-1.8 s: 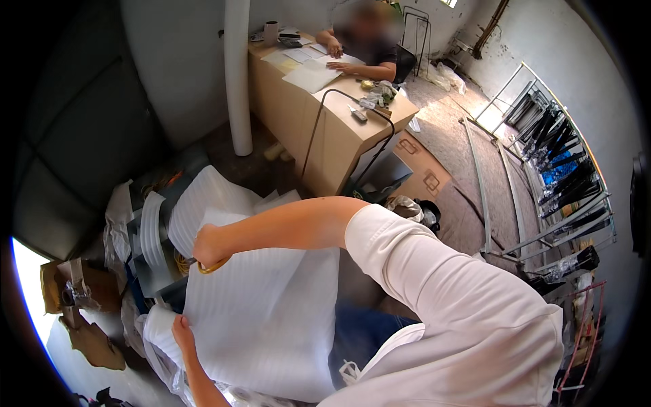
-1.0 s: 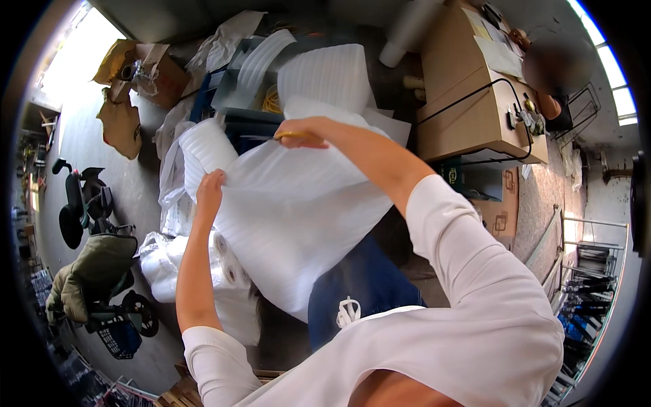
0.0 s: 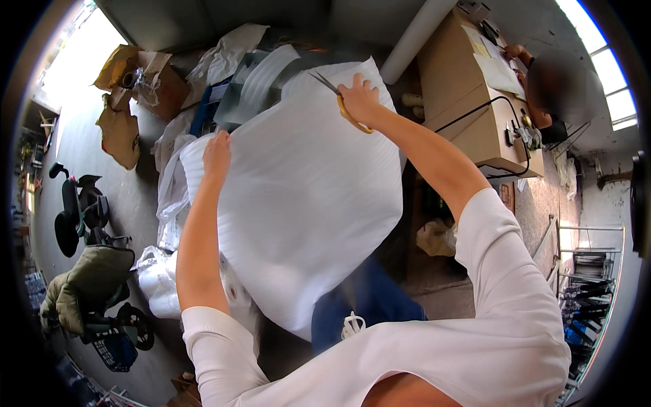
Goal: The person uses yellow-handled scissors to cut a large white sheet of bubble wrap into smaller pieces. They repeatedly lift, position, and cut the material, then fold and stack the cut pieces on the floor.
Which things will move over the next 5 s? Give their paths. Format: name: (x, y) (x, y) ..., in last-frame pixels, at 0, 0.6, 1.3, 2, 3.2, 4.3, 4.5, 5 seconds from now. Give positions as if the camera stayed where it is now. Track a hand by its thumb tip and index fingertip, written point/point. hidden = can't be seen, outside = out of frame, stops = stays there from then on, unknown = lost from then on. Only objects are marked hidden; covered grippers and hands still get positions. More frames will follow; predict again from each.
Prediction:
scissors with yellow and red handles: (344, 104) (264, 104) (253, 123) (256, 133) (267, 132) (285, 155) (295, 164) (316, 189)
large white foam wrap sheet: (300, 203) (288, 217) (297, 221) (286, 218) (270, 225) (269, 233) (261, 231) (253, 230)
left hand: (228, 138)/(227, 139) (247, 149)/(245, 149) (252, 157)/(251, 158) (256, 158)/(255, 156) (250, 153)/(253, 152) (245, 145)/(245, 144) (236, 139)/(238, 137) (218, 130)/(218, 130)
right hand: (346, 99)/(346, 93) (275, 110)/(269, 107) (261, 121)/(252, 121) (265, 139)/(257, 136) (280, 149)/(274, 148) (298, 181)/(290, 178) (308, 186)/(301, 183) (321, 210)/(316, 206)

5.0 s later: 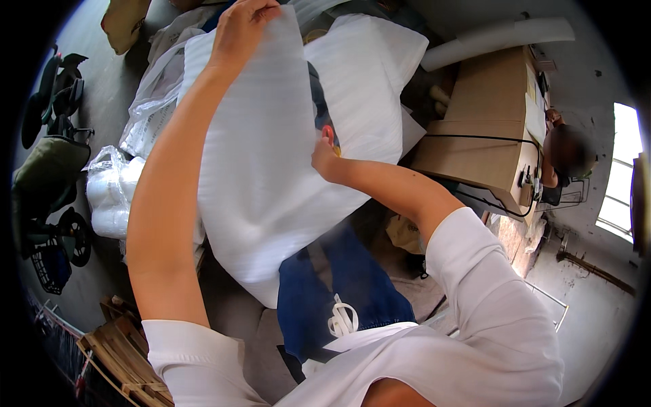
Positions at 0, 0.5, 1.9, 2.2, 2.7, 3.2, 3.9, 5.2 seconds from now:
scissors with yellow and red handles: (330, 138) (323, 169) hidden hidden hidden hidden (338, 144) (335, 147)
large white foam wrap sheet: (259, 163) (256, 126) (246, 143) (235, 151) (249, 141) (252, 147) (263, 150) (253, 141)
left hand: (274, 14)/(273, 14) (286, 157)/(300, 144) (309, 186)/(309, 179) (297, 185)/(296, 178) (307, 183)/(308, 177) (317, 185)/(317, 180) (322, 181)/(320, 182) (312, 164)/(315, 166)
right hand: (326, 163)/(322, 156) (319, 178)/(318, 172) (295, 180)/(298, 176) (277, 184)/(280, 180) (284, 183)/(289, 180) (298, 189)/(304, 185) (338, 169)/(335, 167) (335, 169)/(335, 169)

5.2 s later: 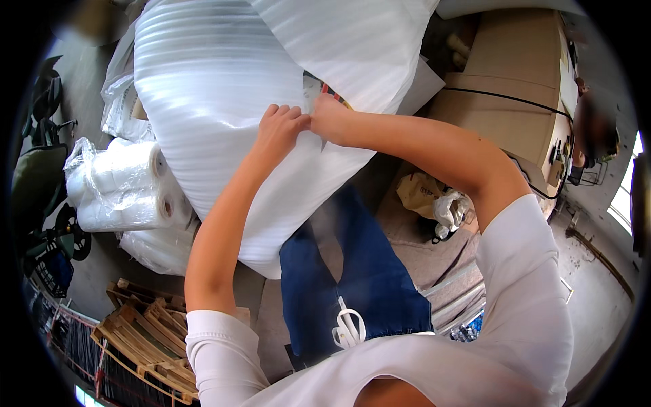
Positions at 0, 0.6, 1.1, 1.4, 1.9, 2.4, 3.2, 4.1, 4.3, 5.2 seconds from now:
scissors with yellow and red handles: (330, 99) (332, 88) (325, 110) (322, 123) (338, 157) (340, 161) (351, 164) (366, 219) (362, 212) (354, 220)
large white foam wrap sheet: (219, 102) (229, 94) (252, 114) (248, 113) (283, 181) (247, 141) (256, 143) (248, 179) (248, 177) (259, 183)
left hand: (298, 123)/(302, 125) (304, 110)/(305, 111) (303, 123)/(305, 121) (296, 121)/(298, 117) (272, 117)/(281, 88) (322, 203)/(318, 177) (325, 198)/(323, 190) (328, 213)/(329, 212) (330, 215)/(330, 214) (327, 221)/(328, 220)
right hand: (330, 128)/(330, 127) (336, 122)/(336, 121) (339, 151)/(330, 139) (333, 159)/(328, 148) (341, 181)/(330, 173) (345, 190)/(334, 178) (357, 161)/(358, 155) (362, 228)/(364, 230) (358, 221)/(361, 221) (340, 217)/(348, 227)

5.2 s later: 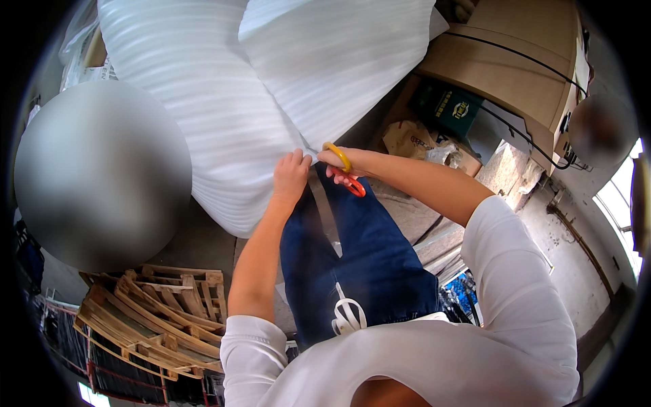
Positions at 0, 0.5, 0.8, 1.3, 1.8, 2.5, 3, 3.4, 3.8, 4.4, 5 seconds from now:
scissors with yellow and red handles: (340, 165) (326, 155) (322, 156) (310, 161) (301, 165) (278, 202) (300, 211) (316, 218) (318, 222) (285, 258) (315, 260)
large white foam wrap sheet: (219, 117) (223, 111) (224, 106) (243, 115) (223, 122) (158, 171) (193, 196) (219, 221) (254, 245) (281, 332) (273, 337)
white foam wrap piece with thin tail: (336, 61) (336, 61) (336, 61) (336, 61) (336, 61) (336, 61) (336, 61) (336, 61) (336, 61) (351, 202) (334, 230)
left hand: (305, 165)/(306, 164) (299, 163)/(299, 163) (296, 164)/(295, 164) (284, 190)/(290, 188) (251, 236)/(259, 231) (261, 226)/(248, 201) (264, 245)/(264, 243) (292, 250)/(291, 248) (313, 258)/(311, 256) (312, 321)/(313, 321) (289, 336)/(289, 335)
right hand: (321, 160)/(331, 173) (305, 154)/(322, 169) (297, 141)/(320, 169) (290, 144)/(309, 171) (285, 161)/(302, 174) (275, 208)/(277, 210) (308, 217)/(308, 221) (308, 225)/(317, 224) (307, 227)/(318, 227) (282, 268)/(288, 257) (321, 269)/(323, 260)

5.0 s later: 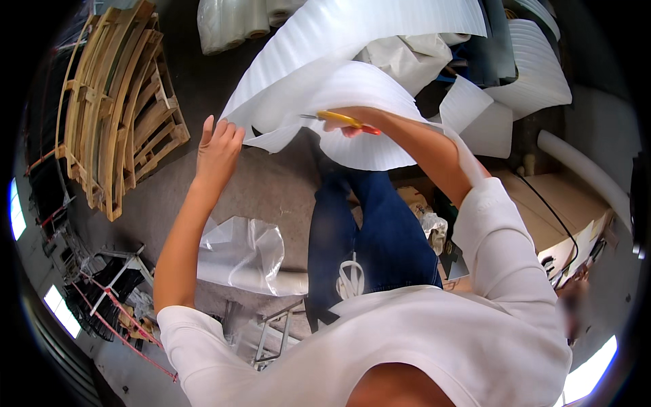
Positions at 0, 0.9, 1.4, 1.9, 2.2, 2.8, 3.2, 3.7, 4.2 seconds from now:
scissors with yellow and red handles: (336, 119) (364, 109) (497, 99) (511, 91) (454, 177) (378, 121) (371, 140) (387, 150) (385, 136)
large white foam wrap sheet: (295, 56) (374, 37) (419, 23) stops
white foam wrap piece with thin tail: (376, 112) (397, 140) (403, 118) (410, 80) (414, 86) (427, 126) (415, 111) (408, 108) (411, 104)
left hand: (230, 141)/(236, 137) (246, 155)/(249, 152) (347, 119)/(345, 68) (378, 42)/(376, 35) (378, 40)/(382, 36) (416, 87)/(413, 94) (421, 67)/(413, 73) (425, 59)/(415, 61) (421, 52)/(414, 57)
right hand: (330, 129)/(335, 130) (354, 110)/(365, 109) (488, 81)/(488, 79) (512, 83)/(509, 79) (453, 155)/(445, 162) (377, 110)/(380, 121) (367, 134)/(368, 136) (386, 154)/(386, 143) (384, 134)/(385, 135)

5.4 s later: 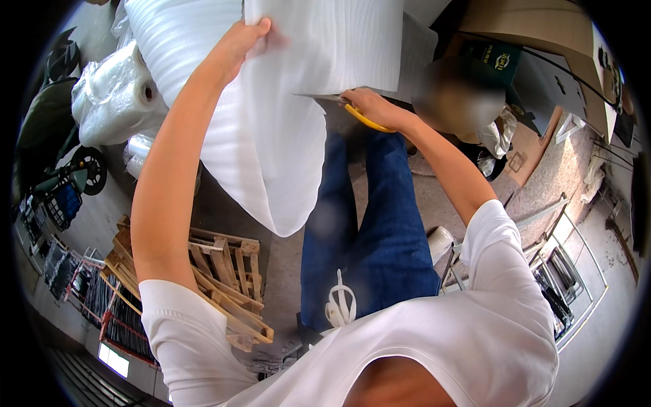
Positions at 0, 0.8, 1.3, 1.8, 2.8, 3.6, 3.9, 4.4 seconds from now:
scissors with yellow and red handles: (351, 107) (335, 100) (314, 100) (307, 110) (444, 39) hidden hidden hidden
white foam wrap piece with thin tail: (325, 46) (341, 42) (340, 42) (339, 40) hidden (536, 8) hidden hidden
left hand: (271, 19)/(279, 28) (286, 17)/(298, 27) (293, 15)/(299, 22) (300, 11)/(307, 18) unknown
right hand: (348, 106)/(344, 100) (337, 101)/(330, 95) (315, 103)/(314, 96) (307, 106)/(307, 101) (462, 14)/(430, 13) unknown

